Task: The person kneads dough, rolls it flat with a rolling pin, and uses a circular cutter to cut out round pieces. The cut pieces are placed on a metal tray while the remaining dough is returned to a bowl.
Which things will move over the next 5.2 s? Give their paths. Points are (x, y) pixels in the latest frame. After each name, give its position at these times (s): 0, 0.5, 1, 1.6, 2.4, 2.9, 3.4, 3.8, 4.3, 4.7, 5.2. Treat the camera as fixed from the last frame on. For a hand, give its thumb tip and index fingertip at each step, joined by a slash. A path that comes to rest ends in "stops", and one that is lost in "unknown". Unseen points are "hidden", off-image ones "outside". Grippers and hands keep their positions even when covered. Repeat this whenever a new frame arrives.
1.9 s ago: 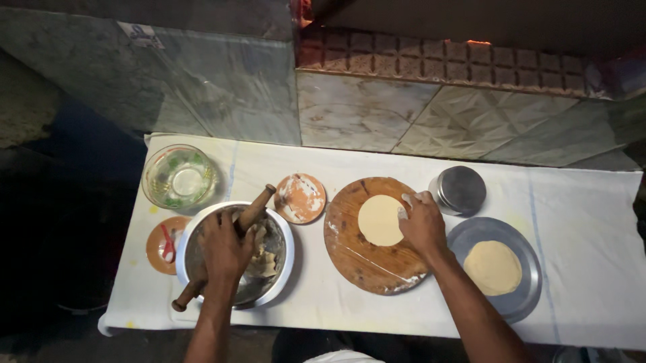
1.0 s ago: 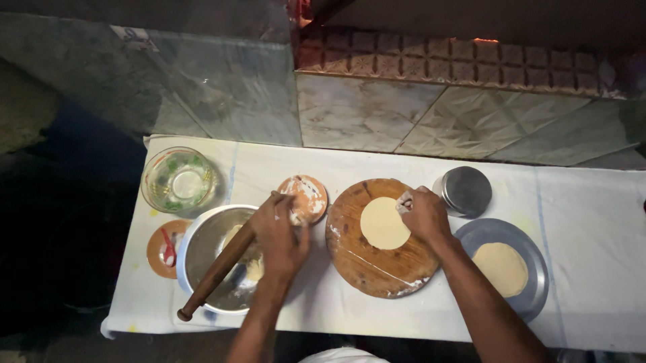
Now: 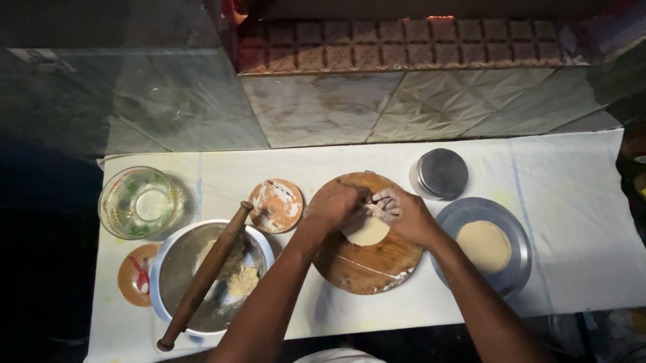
flat round dough piece: (366, 224) (367, 227) (354, 232) (355, 271) (367, 246) (361, 257) (366, 255) (373, 267) (442, 283) (498, 268) (498, 263)
left hand: (363, 208)/(368, 200) (359, 220)/(368, 211) (339, 259)/(345, 251) (354, 239)/(358, 247) (357, 248)/(359, 228) (356, 245)/(360, 242) (360, 252)/(359, 237) (361, 263)/(362, 253) (441, 268)/(438, 265) (488, 252)/(487, 247) (466, 252)/(472, 247)
right hand: (378, 215)/(376, 201) (381, 231)/(378, 212) (368, 266)/(356, 250) (372, 254)/(360, 242) (389, 247)/(385, 223) (385, 242)/(373, 239) (378, 250)/(372, 245) (389, 265)/(383, 257) (461, 288)/(451, 280) (523, 279)/(521, 271) (495, 310)/(493, 291)

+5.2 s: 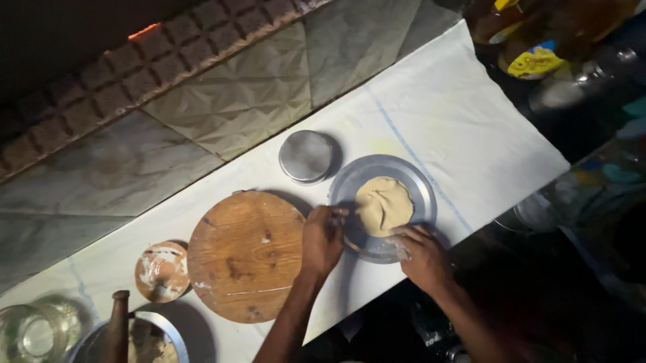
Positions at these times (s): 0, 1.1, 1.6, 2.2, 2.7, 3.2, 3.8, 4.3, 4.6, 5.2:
wooden rolling pin: (116, 345) (116, 345) (116, 345) (116, 345) (116, 345) outside outside outside outside outside
flat round dough piece: (384, 207) (377, 206) (376, 210) (376, 208) (364, 196) stops
lump of dough: (125, 344) (125, 344) (125, 344) (125, 344) (125, 344) (125, 344) (125, 344) (118, 347) (131, 334) (142, 329)
left hand: (339, 220)/(342, 212) (331, 250)/(333, 242) (332, 252)/(336, 242) (328, 253)/(330, 243) (274, 287)/(275, 279) outside outside outside outside outside
right hand: (400, 251)/(389, 236) (379, 199)/(372, 187) (379, 206)/(371, 192) (370, 193)/(365, 183) (391, 180)/(387, 172) (276, 246)/(272, 241) outside/(149, 342) outside/(109, 340) (141, 354)/(119, 330) (146, 356)/(134, 319)

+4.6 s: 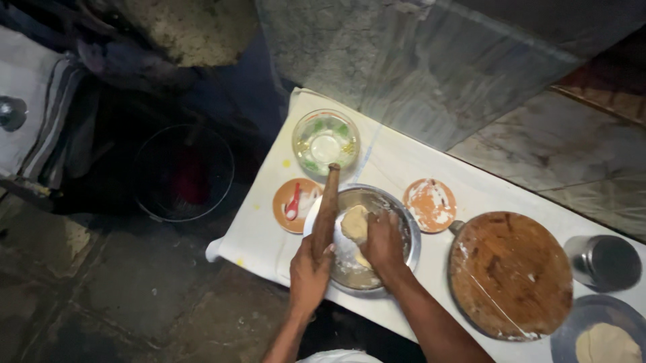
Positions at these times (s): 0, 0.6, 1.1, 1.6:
wooden rolling pin: (323, 228) (329, 232) (372, 238) (387, 242)
lump of dough: (356, 223) (363, 228) (388, 239) (388, 239)
left hand: (330, 247)/(318, 237) (336, 248)/(322, 237) (371, 254)/(354, 236) (389, 260)/(368, 226)
right hand: (358, 246)/(365, 217) (364, 253)/(375, 220) (424, 255)/(422, 236) (436, 266)/(434, 253)

